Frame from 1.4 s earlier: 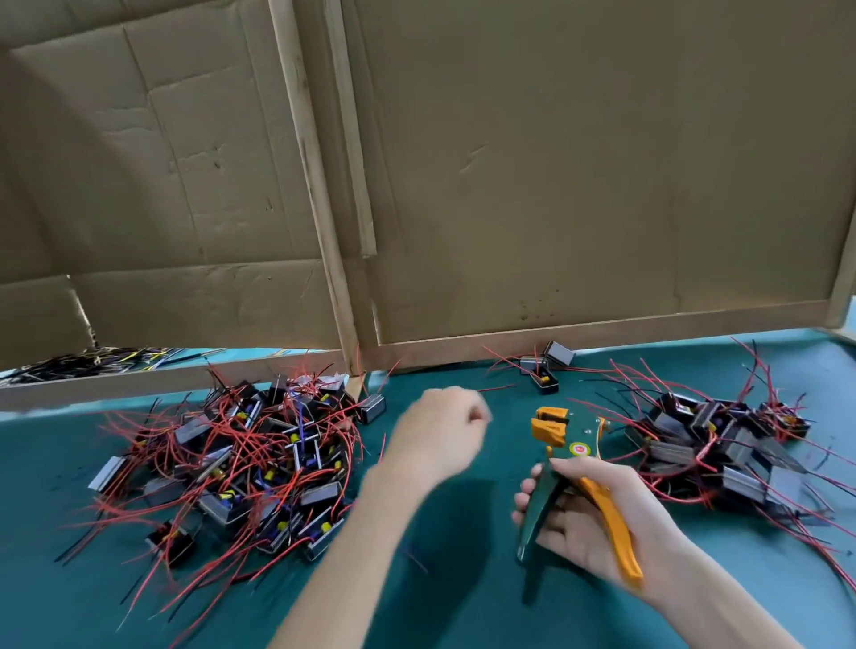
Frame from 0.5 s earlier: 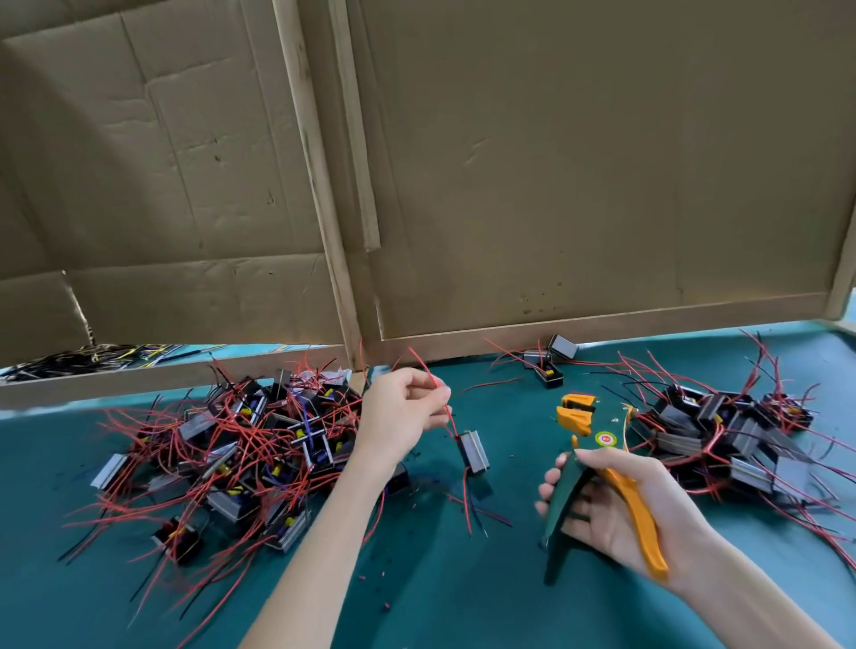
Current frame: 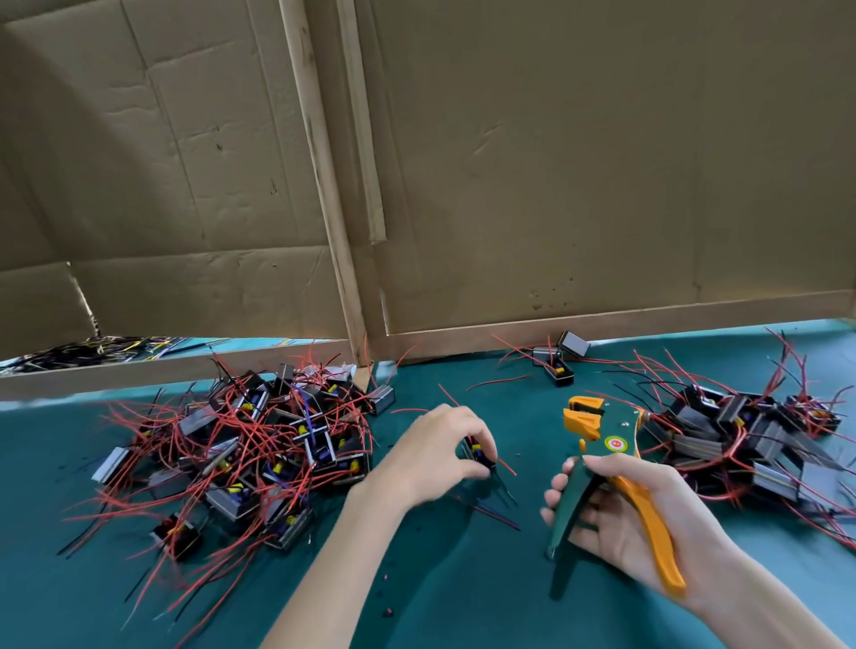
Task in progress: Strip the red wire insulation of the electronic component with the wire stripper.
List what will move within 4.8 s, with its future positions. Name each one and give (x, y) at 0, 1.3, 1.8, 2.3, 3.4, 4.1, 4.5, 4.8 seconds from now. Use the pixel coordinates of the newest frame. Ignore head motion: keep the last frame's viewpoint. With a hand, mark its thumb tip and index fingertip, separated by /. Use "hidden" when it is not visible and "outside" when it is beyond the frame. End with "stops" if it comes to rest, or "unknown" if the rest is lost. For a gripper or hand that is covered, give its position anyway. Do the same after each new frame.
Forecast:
green and orange wire stripper: (614, 463) (593, 475) (593, 485) (601, 477) (595, 488) (574, 496) (594, 471) (622, 485)
small grey component with wires: (479, 454) (464, 436) (450, 450) (436, 438) (441, 445) (422, 450) (444, 420) (695, 356)
left hand: (487, 471)/(495, 458) (508, 395)/(511, 405) (510, 415)/(509, 426) (482, 386)/(494, 407) (507, 415)/(509, 422) (484, 426)/(487, 432) (484, 371)/(486, 379) (679, 309)/(688, 312)
right hand: (578, 482)/(556, 476) (564, 525)/(536, 510) (548, 532)/(539, 527) (552, 523)/(532, 502) (548, 542)/(539, 528) (526, 559)/(524, 543) (544, 517)/(529, 502) (566, 495)/(541, 487)

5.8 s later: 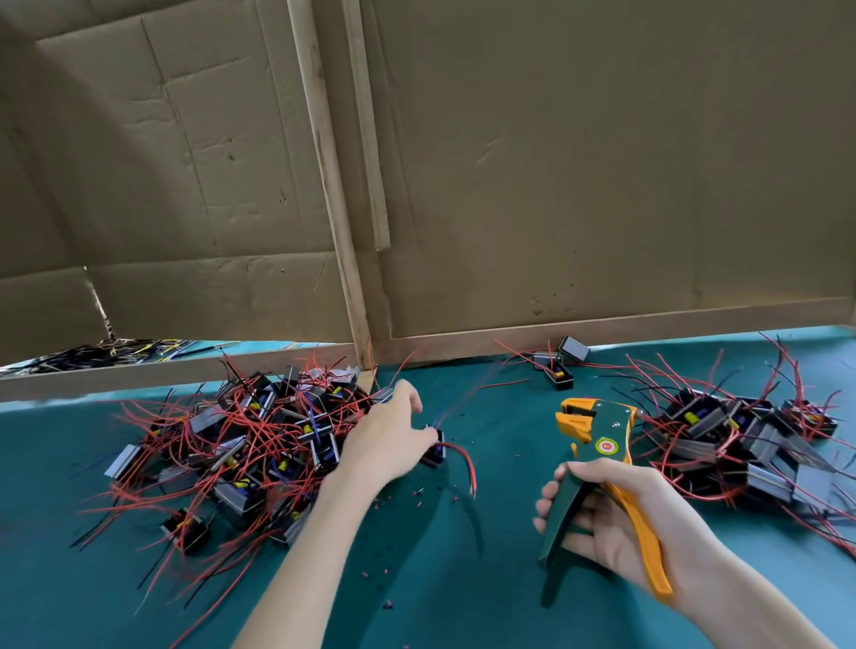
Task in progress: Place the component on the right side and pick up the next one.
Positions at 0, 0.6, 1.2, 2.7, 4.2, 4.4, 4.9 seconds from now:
green and orange wire stripper: (605, 466) (612, 462) (603, 464) (592, 476) (596, 480) (597, 472) (588, 474)
small grey component with red, black and blue wires: (432, 447) (462, 436) (460, 460) (441, 457) (435, 471) (443, 471) (421, 460)
left hand: (430, 427)/(417, 409) (484, 439)/(479, 432) (468, 416)/(481, 415) (512, 391)/(507, 403) (475, 364)/(462, 389) (471, 358)/(473, 394) (493, 391)/(513, 386)
right hand: (564, 476)/(552, 484) (569, 473)/(556, 479) (556, 494)/(547, 488) (545, 520)/(533, 512) (529, 518)/(560, 545) (541, 526)/(539, 508) (540, 523)/(525, 506)

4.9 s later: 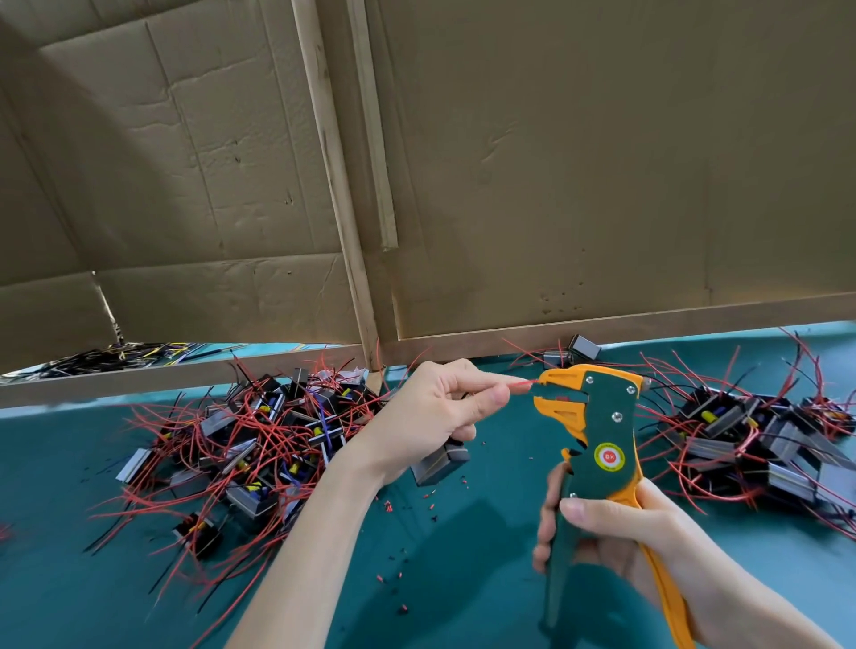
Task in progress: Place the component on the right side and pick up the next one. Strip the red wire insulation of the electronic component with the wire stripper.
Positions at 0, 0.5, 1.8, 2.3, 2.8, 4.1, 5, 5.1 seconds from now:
green and orange wire stripper: (607, 475) (612, 475) (617, 483) (602, 485) (596, 484) (631, 459) (622, 462) (620, 463)
small grey component with several red wires: (369, 476) (369, 476) (369, 476) (369, 476) (369, 476) (369, 476) (410, 444) (428, 439)
left hand: (507, 392)/(527, 386) (517, 397)/(519, 400) (523, 401)/(520, 411) (510, 408)/(511, 418) (502, 403)/(502, 409) (622, 400)/(631, 366) (399, 428)/(413, 406) (412, 429)/(429, 404)
right hand: (559, 526)/(542, 509) (563, 526)/(544, 508) (564, 533)/(558, 523) (552, 550)/(548, 534) (557, 553)/(535, 529) (532, 431)/(518, 435) (578, 486)/(566, 483) (576, 487)/(564, 485)

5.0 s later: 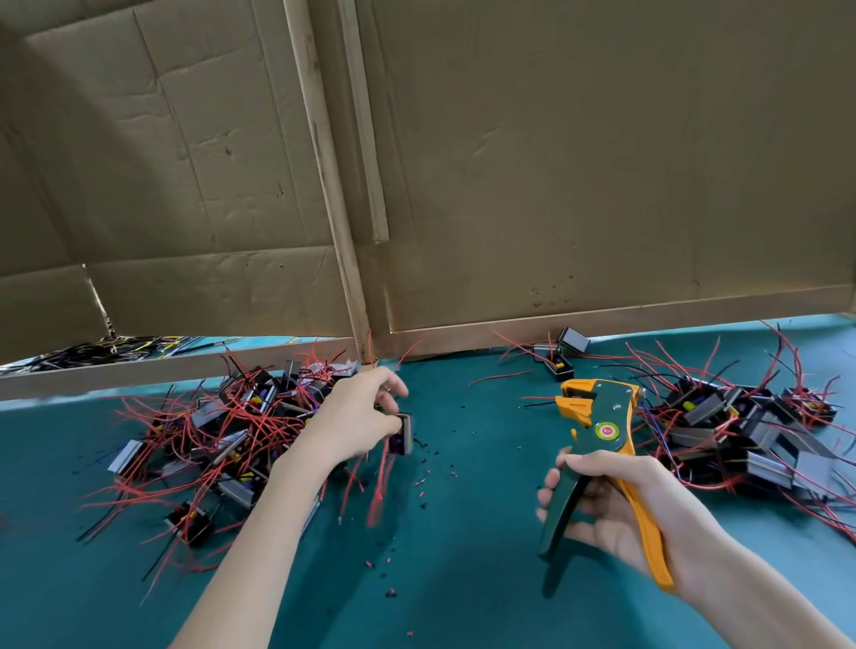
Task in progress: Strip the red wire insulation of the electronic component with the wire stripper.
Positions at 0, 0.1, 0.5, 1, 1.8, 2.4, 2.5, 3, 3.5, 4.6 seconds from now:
green and orange wire stripper: (606, 450) (604, 451) (606, 450) (611, 450) (607, 450) (605, 451) (603, 450) (604, 444) (598, 464) (594, 462)
small grey component with several red wires: (400, 434) (417, 429) (466, 431) (470, 407) (426, 461) (440, 423) (436, 418) (442, 429) (452, 446) (440, 461)
left hand: (390, 419)/(403, 397) (402, 420)/(419, 395) (440, 447)/(471, 419) (460, 432)/(480, 395) (434, 421)/(396, 428) (431, 399)/(440, 405) (426, 386)/(447, 385) (494, 371)/(499, 373) (505, 385)/(508, 392) (466, 380)/(478, 382)
right hand: (562, 473)/(551, 470) (560, 475)/(549, 473) (568, 474)/(552, 470) (570, 471)/(555, 463) (567, 479)/(552, 471) (562, 487)/(548, 473) (562, 490)/(549, 472) (564, 490)/(545, 475) (554, 523)/(538, 501) (534, 512)/(540, 505)

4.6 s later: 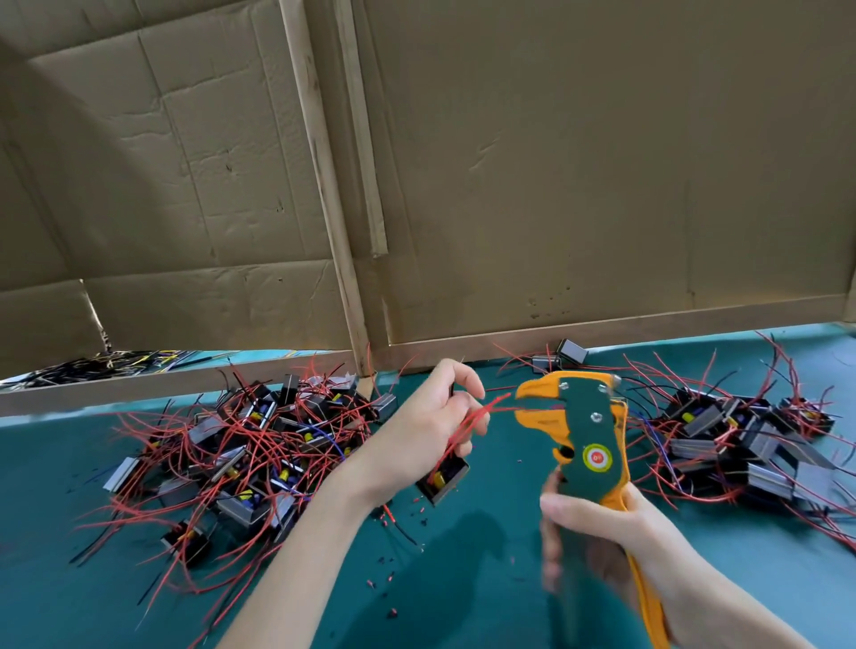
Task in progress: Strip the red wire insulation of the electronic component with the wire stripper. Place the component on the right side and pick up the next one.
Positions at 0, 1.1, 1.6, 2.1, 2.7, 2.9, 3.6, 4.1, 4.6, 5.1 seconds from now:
green and orange wire stripper: (597, 476) (599, 481) (596, 489) (575, 491) (590, 467) (596, 470) (597, 467) (603, 465) (596, 464) (589, 480)
small grey component with several red wires: (443, 478) (441, 466) (431, 465) (418, 466) (497, 417) (650, 376) (766, 416) stops
small grey component with red, black and blue wires: hidden hidden (375, 497) (375, 497) (375, 497) (375, 497) (375, 497) (410, 482) (450, 437) (450, 446)
left hand: (467, 394)/(479, 396) (504, 407)/(503, 412) (503, 418)/(502, 424) (487, 420)/(488, 425) (532, 347)/(545, 355) (633, 298)/(649, 300) (364, 484)/(404, 485) (434, 451)/(423, 449) (466, 388)/(479, 384) (499, 404)/(501, 407)
right hand: (538, 529)/(544, 520) (553, 542)/(535, 516) (544, 551)/(539, 528) (528, 563)/(517, 536) (543, 521)/(533, 506) (554, 536)/(530, 512) (557, 504)/(542, 490) (555, 513)/(545, 491) (556, 511)/(538, 495) (545, 540)/(529, 516)

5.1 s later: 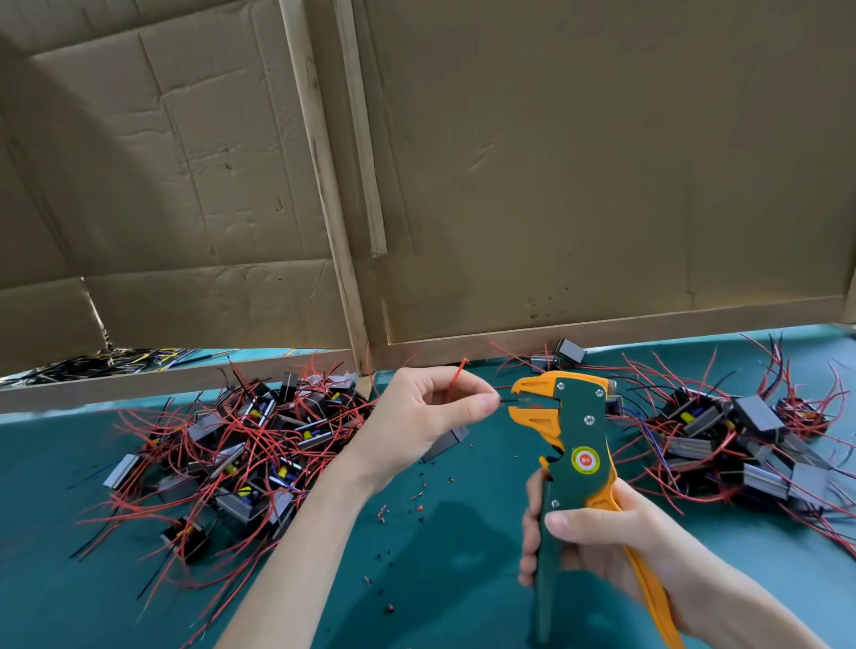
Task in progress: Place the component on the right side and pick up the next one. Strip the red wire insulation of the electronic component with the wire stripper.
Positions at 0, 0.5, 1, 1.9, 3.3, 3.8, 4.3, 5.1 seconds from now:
green and orange wire stripper: (583, 478) (582, 487) (593, 469) (589, 475) (570, 486) (587, 471) (618, 458) (632, 450)
small grey component with red, black and blue wires: (444, 443) (435, 448) (452, 471) (452, 451) (413, 460) (600, 369) hidden hidden
left hand: (495, 402)/(497, 405) (498, 413)/(495, 421) (481, 381)/(476, 408) (508, 405)/(512, 405) (468, 418)/(468, 424) (595, 295)/(602, 299) (569, 414)/(595, 402) (345, 403)/(343, 394)
right hand: (538, 537)/(524, 513) (530, 542)/(526, 529) (542, 521)/(531, 499) (548, 533)/(529, 509) (532, 569)/(513, 529) (549, 547)/(528, 511) (469, 382)/(443, 398) (594, 446)/(578, 446)

